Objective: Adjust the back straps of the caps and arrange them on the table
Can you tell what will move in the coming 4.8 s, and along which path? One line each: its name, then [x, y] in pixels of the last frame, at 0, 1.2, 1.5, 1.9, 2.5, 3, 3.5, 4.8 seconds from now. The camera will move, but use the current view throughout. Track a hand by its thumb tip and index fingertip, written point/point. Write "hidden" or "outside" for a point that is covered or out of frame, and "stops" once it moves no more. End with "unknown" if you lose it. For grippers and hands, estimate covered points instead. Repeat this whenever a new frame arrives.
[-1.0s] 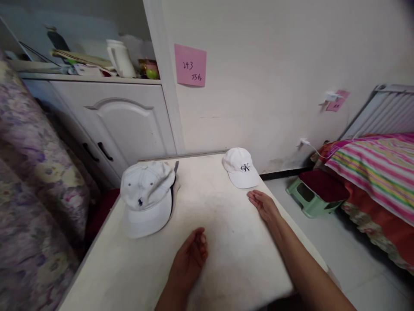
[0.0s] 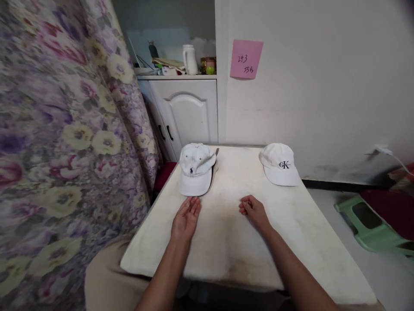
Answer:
pale blue polo cap: [197, 168] [233, 186] [246, 205] [249, 217] [248, 220] [252, 232] [252, 277] [233, 256]
left hand: [190, 203]/[190, 197] [226, 208]/[225, 194] [235, 226]/[236, 214] [222, 207]/[231, 206] [221, 194]/[232, 193] [222, 209]/[227, 203] [226, 249]/[219, 250] [216, 213]/[214, 215]
right hand: [241, 202]/[242, 202] [262, 191]/[251, 190] [266, 194]/[261, 190] [267, 204]/[262, 202] [290, 192]/[265, 190] [296, 230]/[277, 216] [306, 281]/[286, 265] [273, 202]/[272, 199]

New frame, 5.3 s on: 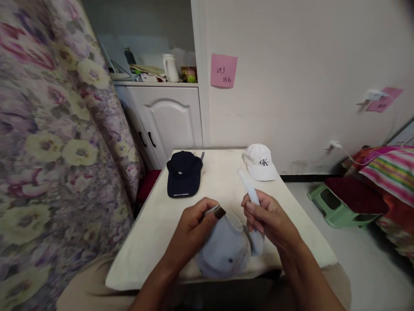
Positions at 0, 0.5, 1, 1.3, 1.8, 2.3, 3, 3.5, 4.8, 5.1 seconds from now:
pale blue polo cap: [226, 246] [222, 260] [213, 263] [213, 265] [213, 267] [214, 268] [215, 267] [217, 267] [221, 268] [222, 268]
left hand: [221, 211]/[221, 217] [206, 227]/[207, 233] [201, 237]/[204, 240] [202, 239]/[203, 244] [207, 239]/[206, 243] [207, 239]/[207, 243] [212, 236]/[209, 241] [214, 236]/[213, 243] [220, 237]/[219, 245] [220, 235]/[220, 244]
right hand: [246, 204]/[243, 206] [256, 205]/[243, 203] [222, 225]/[218, 232] [216, 233]/[216, 240] [218, 233]/[220, 240] [216, 236]/[218, 240] [218, 234]/[221, 240] [220, 237]/[222, 243] [223, 239]/[225, 238] [224, 239]/[227, 238]

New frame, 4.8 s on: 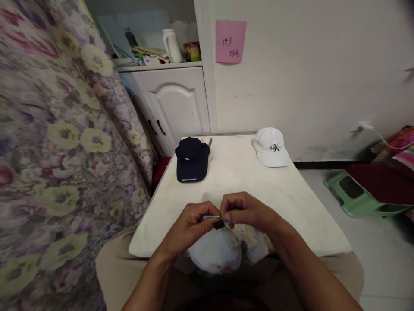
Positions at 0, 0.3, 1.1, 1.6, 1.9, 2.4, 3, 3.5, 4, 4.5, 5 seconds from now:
pale blue polo cap: [221, 248] [222, 248] [225, 248] [227, 245] [227, 245] [227, 248] [216, 253] [208, 259] [211, 257] [206, 262] [203, 264]
left hand: [221, 219]/[221, 226] [221, 218]/[221, 226] [224, 218]/[225, 224] [224, 212]/[222, 216] [225, 213]/[222, 214] [224, 216]/[220, 215] [205, 212]/[206, 216] [199, 227]/[197, 224] [201, 225]/[200, 221] [197, 242]/[197, 239] [197, 250]/[198, 246]
right hand: [224, 221]/[226, 221] [224, 221]/[227, 221] [226, 217]/[229, 216] [229, 212]/[231, 210] [230, 213]/[233, 211] [230, 217]/[233, 216] [216, 211]/[219, 212] [206, 214]/[211, 213] [210, 219]/[213, 215] [213, 241]/[213, 240] [212, 246]/[211, 249]

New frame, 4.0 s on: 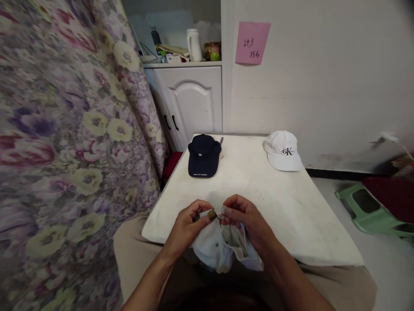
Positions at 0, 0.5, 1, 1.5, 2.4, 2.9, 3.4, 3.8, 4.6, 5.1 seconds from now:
pale blue polo cap: [223, 245] [221, 248] [219, 249] [220, 248] [219, 248] [221, 249] [225, 249] [228, 249] [232, 251] [232, 250]
left hand: [214, 216]/[212, 212] [212, 229]/[212, 227] [213, 236]/[214, 232] [214, 235]/[216, 232] [216, 231]/[217, 227] [219, 228]/[220, 224] [223, 224]/[217, 223] [224, 223]/[218, 222] [224, 222]/[221, 224] [225, 222]/[221, 224]
right hand: [224, 210]/[226, 208] [228, 230]/[228, 229] [228, 234]/[227, 236] [228, 236]/[225, 240] [231, 233]/[226, 236] [229, 227]/[228, 230] [230, 224]/[230, 226] stops

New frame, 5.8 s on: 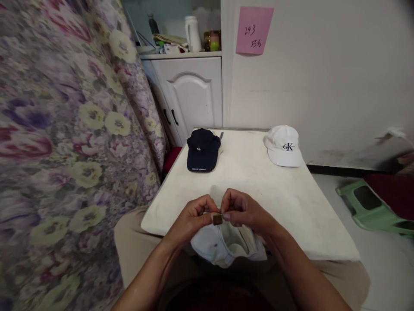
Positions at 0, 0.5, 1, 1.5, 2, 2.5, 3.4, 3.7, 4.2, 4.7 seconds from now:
left hand: [221, 214]/[215, 215] [221, 213]/[214, 213] [219, 216]/[210, 213] [218, 215]/[214, 220] [211, 214]/[211, 221] [213, 215]/[211, 223] [218, 212]/[215, 222] [219, 212]/[216, 222] [221, 213]/[218, 222] [217, 218]/[216, 214]
right hand: [224, 218]/[227, 212] [223, 215]/[228, 210] [222, 213]/[225, 212] [222, 213]/[225, 210] [217, 215]/[221, 213] [218, 216]/[222, 215] [223, 214]/[224, 211] [223, 216]/[225, 211] [224, 214]/[225, 211] [229, 209]/[231, 205]

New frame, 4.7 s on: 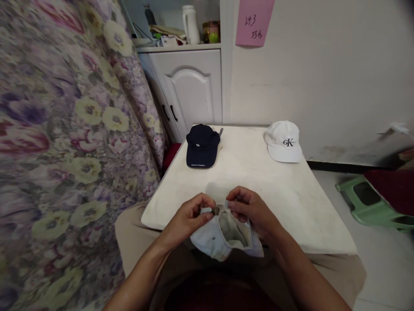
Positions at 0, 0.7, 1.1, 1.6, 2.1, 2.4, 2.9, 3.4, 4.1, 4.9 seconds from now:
pale blue polo cap: [224, 233] [224, 235] [222, 227] [211, 229] [205, 229] [207, 229] [207, 230] [210, 230] [212, 229] [216, 231]
left hand: [216, 213]/[214, 209] [210, 212]/[209, 217] [214, 197]/[212, 199] [199, 210]/[203, 210] [200, 211]/[204, 210] [199, 212]/[206, 210] [201, 210]/[208, 209] [209, 205]/[210, 205] [209, 206]/[210, 203] [214, 207]/[212, 203]
right hand: [227, 205]/[229, 200] [246, 201]/[247, 204] [245, 193]/[245, 198] [216, 203]/[216, 212] [213, 213]/[209, 219] [214, 215]/[210, 220] [218, 214]/[215, 220] [223, 209]/[219, 215] [220, 207]/[223, 214] [221, 210]/[224, 216]

